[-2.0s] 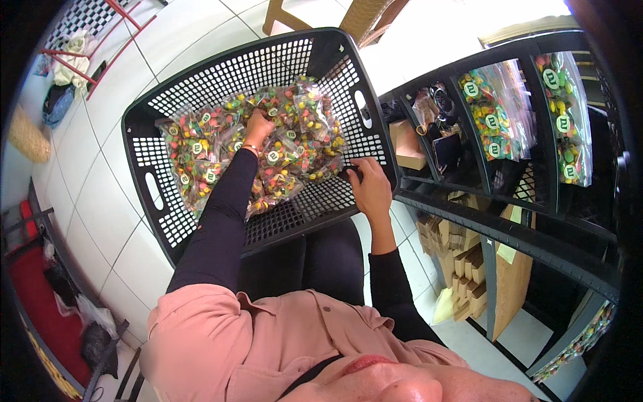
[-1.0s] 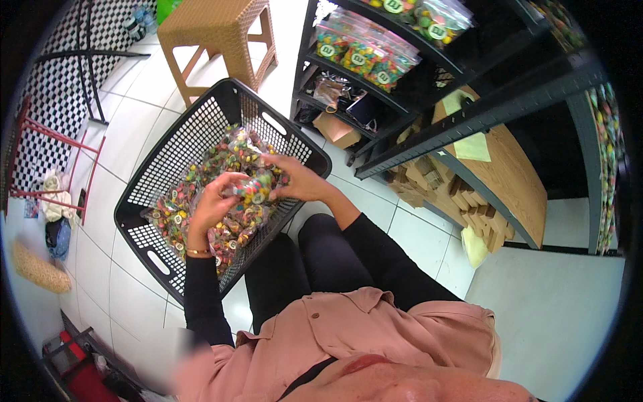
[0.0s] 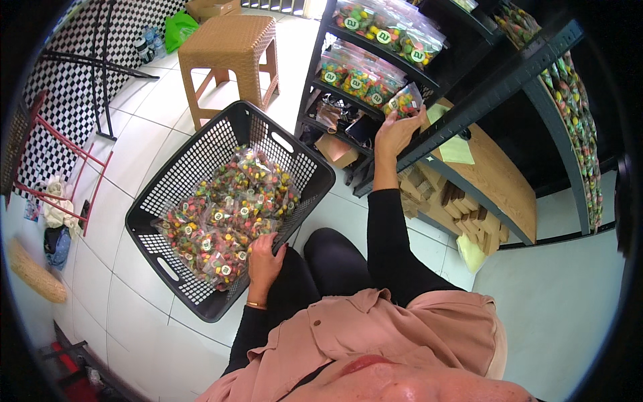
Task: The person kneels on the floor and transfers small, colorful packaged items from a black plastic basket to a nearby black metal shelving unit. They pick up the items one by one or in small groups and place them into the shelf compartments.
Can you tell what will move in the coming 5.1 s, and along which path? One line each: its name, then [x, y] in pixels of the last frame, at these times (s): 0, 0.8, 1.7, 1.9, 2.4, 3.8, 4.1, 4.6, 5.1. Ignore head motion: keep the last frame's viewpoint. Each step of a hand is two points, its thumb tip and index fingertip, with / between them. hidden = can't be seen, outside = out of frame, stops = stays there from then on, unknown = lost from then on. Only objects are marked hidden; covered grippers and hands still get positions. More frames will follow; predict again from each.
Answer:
clear zip bag of colorful candy: [404, 102] [427, 93] hidden hidden hidden hidden hidden hidden hidden
clear zip bag of small bright candy: hidden hidden hidden hidden hidden [329, 176] [370, 125] [405, 100] [403, 92]
left hand: [283, 246]/[276, 235] [286, 247]/[278, 234] [287, 244]/[279, 236] [259, 219]/[255, 214] [233, 200]/[231, 196] [320, 199]/[318, 186] [368, 145]/[360, 134] [397, 109]/[394, 98] [394, 109]/[397, 99]
right hand: [395, 110]/[419, 107] [409, 85]/[416, 84] [385, 88]/[391, 81] [306, 149]/[303, 140] [279, 209]/[274, 199] [341, 188]/[336, 163] [375, 178]/[384, 158] [378, 215]/[379, 204] [378, 213]/[377, 205]

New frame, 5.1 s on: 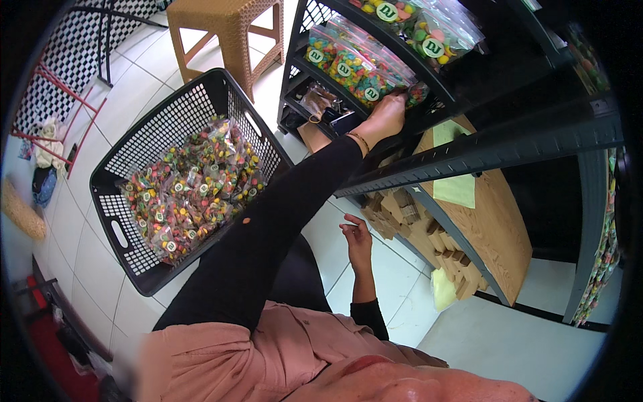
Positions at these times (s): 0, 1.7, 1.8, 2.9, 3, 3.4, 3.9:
clear zip bag of green and mixed candy: hidden [377, 74] [392, 76] [485, 72] [482, 69] [482, 76] [482, 86]
left hand: [397, 112]/[403, 101] [341, 105]/[345, 65] [355, 106]/[362, 61] [364, 59]/[383, 43] [342, 70]/[359, 53] [299, 97]/[311, 79] [297, 106]/[305, 92]
right hand: [344, 227]/[346, 217] [348, 69]/[390, 53] [366, 69]/[409, 54] [459, 80]/[485, 71] [457, 60]/[485, 76] [471, 41]/[482, 80] [496, 72]/[480, 73]

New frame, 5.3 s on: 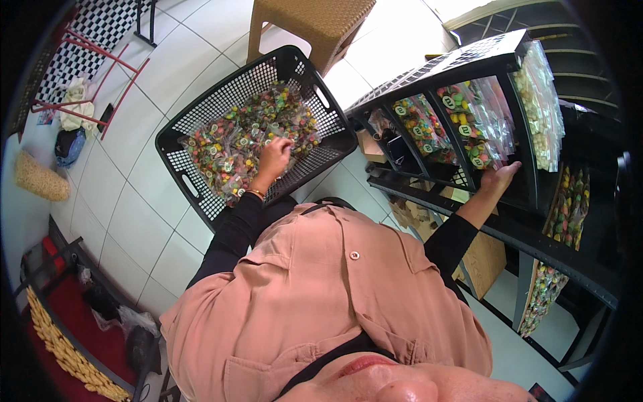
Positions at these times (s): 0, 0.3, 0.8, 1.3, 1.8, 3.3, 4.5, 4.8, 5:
clear zip bag of pink and green candy: hidden hidden hidden hidden hidden hidden [260, 134] [287, 156] [316, 156]
left hand: [289, 148]/[291, 143] [259, 155]/[258, 153] [293, 158]/[293, 151] [277, 148]/[276, 146] [288, 136]/[289, 130] [246, 150]/[242, 145] [245, 123]/[248, 123] [282, 140]/[284, 140] [310, 144]/[313, 144]
right hand: [519, 163]/[502, 149] [518, 160]/[496, 144] [518, 180]/[510, 169] [469, 165]/[483, 156] [420, 173]/[422, 162] [319, 169]/[321, 156] [318, 170]/[316, 162] [312, 172]/[313, 153] [316, 165]/[318, 147]

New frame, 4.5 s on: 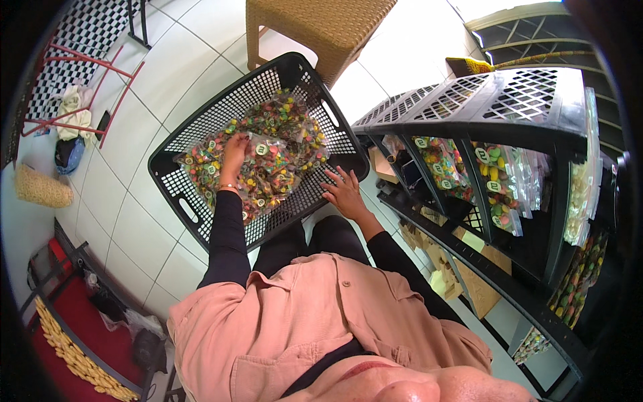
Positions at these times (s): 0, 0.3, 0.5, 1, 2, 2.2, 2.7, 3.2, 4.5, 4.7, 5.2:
clear zip bag of pink and green candy: [262, 150] [292, 177] [323, 185] [469, 240] [501, 227] [501, 226] [501, 218] [514, 243] [521, 225] stops
left hand: [246, 138]/[250, 137] [286, 160]/[288, 159] [316, 170]/[319, 170] [451, 216]/[467, 208] [473, 206]/[485, 206] [474, 205]/[487, 204] [478, 198]/[490, 198] [476, 197]/[489, 201] [306, 129]/[314, 123] [258, 144]/[261, 139] [256, 168]/[258, 165]
right hand: [324, 196]/[323, 185] [318, 197]/[320, 176] [321, 196]/[325, 174] [453, 244]/[467, 242] [497, 235]/[506, 234] [498, 233]/[506, 231] [492, 220]/[504, 221] [504, 243]/[519, 250] [499, 220]/[529, 225] [463, 217]/[488, 204] [396, 213]/[394, 201]

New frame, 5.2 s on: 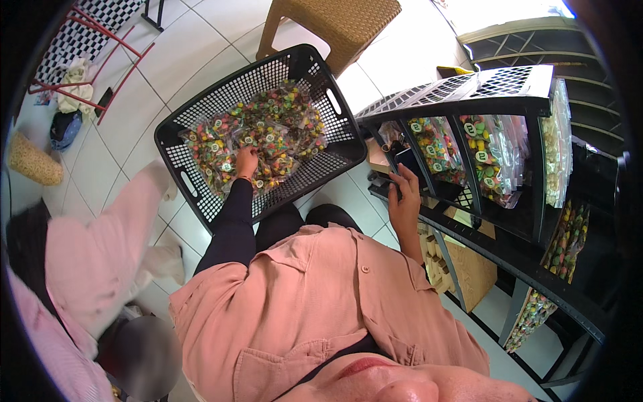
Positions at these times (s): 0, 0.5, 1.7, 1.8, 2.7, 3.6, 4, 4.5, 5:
clear zip bag of yellow and green candy: hidden [269, 141] [433, 176] [461, 192] [502, 196] [496, 202] [498, 196] [498, 192] [498, 205]
left hand: [255, 153]/[256, 151] [271, 144]/[271, 142] [401, 171]/[411, 165] [432, 181]/[443, 177] [468, 202]/[492, 190] [298, 175]/[301, 168] [276, 163]/[278, 158] [268, 159]/[269, 153] [246, 158]/[247, 155]
right hand: [394, 186]/[392, 175] [386, 196]/[385, 186] [417, 183]/[436, 169] [445, 194]/[462, 186] [481, 201]/[492, 200] [466, 205]/[482, 197] [492, 206]/[494, 190] [491, 205]/[487, 191] [472, 203]/[481, 192]

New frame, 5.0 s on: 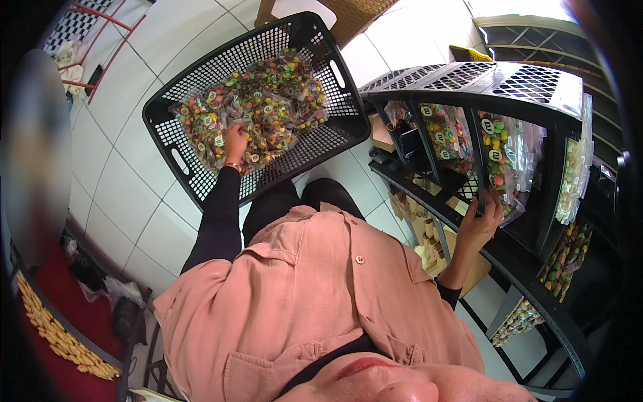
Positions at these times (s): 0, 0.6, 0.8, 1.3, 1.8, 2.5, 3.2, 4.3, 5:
clear zip bag of small bright candy: hidden [280, 112] [275, 103] [411, 172] [447, 174] [453, 164] [454, 170] [459, 175] [459, 175]
left hand: [242, 130]/[244, 126] [280, 120]/[276, 112] [275, 114]/[274, 105] [371, 190]/[388, 187] [318, 173]/[331, 160] [314, 178]/[317, 167] [317, 178]/[322, 169] [295, 169]/[309, 149] [291, 174]/[305, 160]
right hand: [478, 201]/[488, 191] [468, 205]/[478, 197] [424, 199]/[432, 189] [402, 167]/[394, 158] [430, 167]/[442, 175] [444, 151]/[455, 167] [415, 159]/[440, 159] [349, 196]/[352, 184] [330, 171]/[336, 152]

